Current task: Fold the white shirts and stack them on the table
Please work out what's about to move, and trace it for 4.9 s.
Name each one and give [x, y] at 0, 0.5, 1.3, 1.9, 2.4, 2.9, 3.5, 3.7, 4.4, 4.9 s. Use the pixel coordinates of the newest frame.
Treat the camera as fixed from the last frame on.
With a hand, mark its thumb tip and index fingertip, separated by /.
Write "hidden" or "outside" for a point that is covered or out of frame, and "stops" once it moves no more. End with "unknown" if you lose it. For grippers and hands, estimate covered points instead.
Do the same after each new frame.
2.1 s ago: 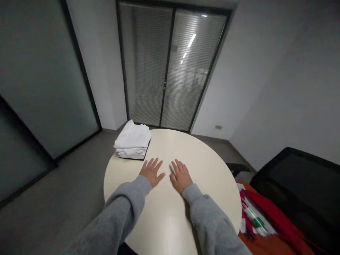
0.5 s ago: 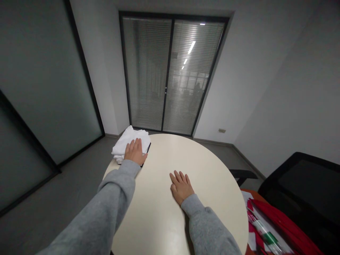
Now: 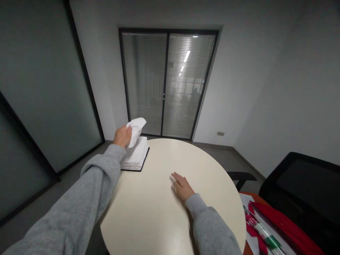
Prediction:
white button-up shirt: [135, 130] [174, 172] [170, 183] [171, 178] [178, 174] [172, 169] [173, 187] [173, 187] [175, 167] [171, 201]
right hand: [176, 183]/[172, 173] [190, 169]/[195, 157] [183, 175]/[180, 167] [179, 157]/[179, 160] [186, 153]/[185, 153] [200, 153]/[200, 153] [190, 172]/[189, 167] [190, 167]/[188, 168] [212, 191]/[206, 192] [190, 199]/[185, 190]

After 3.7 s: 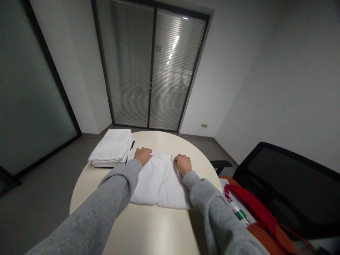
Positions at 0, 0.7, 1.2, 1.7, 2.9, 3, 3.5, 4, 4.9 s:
white button-up shirt: [160, 181] [163, 167] [157, 199] [162, 183] [157, 180] [156, 182] [155, 183] [162, 185] [163, 184]
left hand: [151, 155]/[152, 154] [146, 184]/[153, 187] [148, 162]/[148, 161] [154, 153]/[153, 148] [157, 129]/[160, 128] [157, 136]/[159, 133] [161, 136]/[163, 134] [145, 139]/[148, 140] [144, 145]/[150, 141]
right hand: [177, 160]/[175, 161] [200, 188]/[194, 190] [178, 195]/[172, 185] [171, 161]/[173, 153] [175, 152]/[173, 150] [173, 149]/[172, 146] [168, 153]/[172, 144] [194, 157]/[192, 153] [191, 147]/[190, 146]

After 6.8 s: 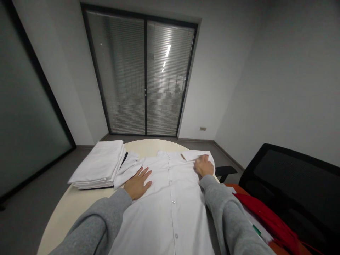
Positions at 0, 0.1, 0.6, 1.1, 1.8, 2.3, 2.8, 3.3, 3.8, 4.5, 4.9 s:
right hand: [197, 161]/[201, 155] [202, 160]/[210, 157] [184, 165]/[184, 157] [186, 169]/[183, 162] [180, 171]/[177, 164] stops

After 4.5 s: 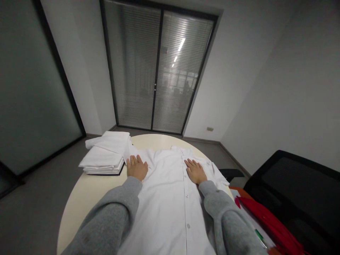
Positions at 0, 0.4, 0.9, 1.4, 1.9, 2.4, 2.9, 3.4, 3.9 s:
left hand: [145, 163]/[138, 156] [147, 163]/[149, 153] [147, 163]/[144, 157] [137, 159]/[139, 148] [140, 156]/[137, 152] [145, 154]/[142, 149] [148, 155]/[147, 154] [144, 157]/[134, 152] [153, 149]/[151, 139]

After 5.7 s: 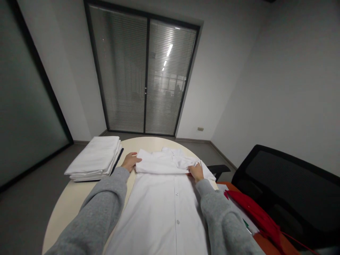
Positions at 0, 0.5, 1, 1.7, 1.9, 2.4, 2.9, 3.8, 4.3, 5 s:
white button-up shirt: [166, 196] [165, 198] [164, 197] [164, 198] [164, 197] [164, 196] [162, 196] [154, 195] [160, 197] [160, 197]
left hand: [143, 160]/[139, 154] [141, 158]/[137, 154] [141, 168]/[140, 162] [133, 171]/[130, 173] [136, 170]/[133, 170] [157, 167]/[155, 159] [151, 167]/[150, 159] [147, 165]/[143, 158] [146, 165]/[144, 158] unknown

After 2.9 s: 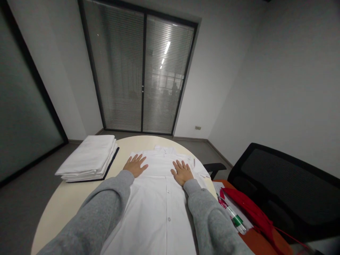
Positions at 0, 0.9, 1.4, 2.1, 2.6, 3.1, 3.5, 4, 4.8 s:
white button-up shirt: [158, 195] [150, 193] [156, 196] stops

